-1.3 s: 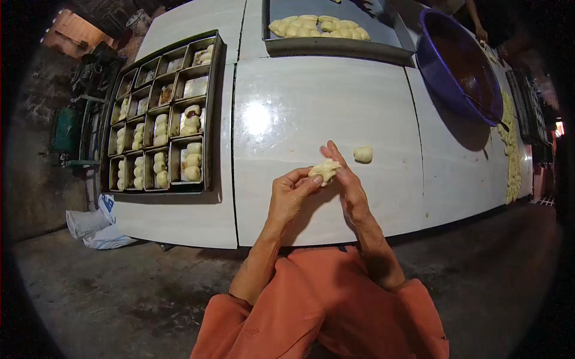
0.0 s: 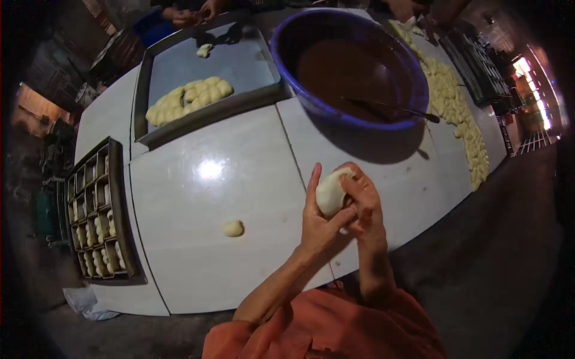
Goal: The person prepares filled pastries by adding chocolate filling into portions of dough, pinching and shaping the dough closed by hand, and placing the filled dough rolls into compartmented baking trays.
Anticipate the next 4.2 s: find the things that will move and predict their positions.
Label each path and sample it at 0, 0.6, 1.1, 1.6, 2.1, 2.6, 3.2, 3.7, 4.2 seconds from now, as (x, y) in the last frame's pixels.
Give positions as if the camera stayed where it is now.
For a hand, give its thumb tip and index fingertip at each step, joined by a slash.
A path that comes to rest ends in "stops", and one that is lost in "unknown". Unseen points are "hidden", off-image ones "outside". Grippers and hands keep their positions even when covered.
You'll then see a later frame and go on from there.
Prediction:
pale dough portion: (332, 191) (359, 108) (313, 166) (233, 206) (220, 227) (225, 236) (221, 220) (228, 232) (236, 245)
left hand: (350, 206)/(321, 167) (315, 186)/(313, 177) (299, 167)/(312, 161) (246, 194)/(247, 184) (239, 209)/(244, 199) (247, 220)/(248, 208) (238, 236)/(211, 198) (226, 246)/(215, 218) (313, 238)/(307, 199)
right hand: (350, 170)/(346, 162) (348, 111)/(349, 111) (322, 142)/(315, 138) (255, 201)/(253, 188) (247, 220)/(242, 209) (241, 204)/(252, 208) (243, 203)/(245, 199) (220, 232)/(221, 224) (418, 208)/(417, 204)

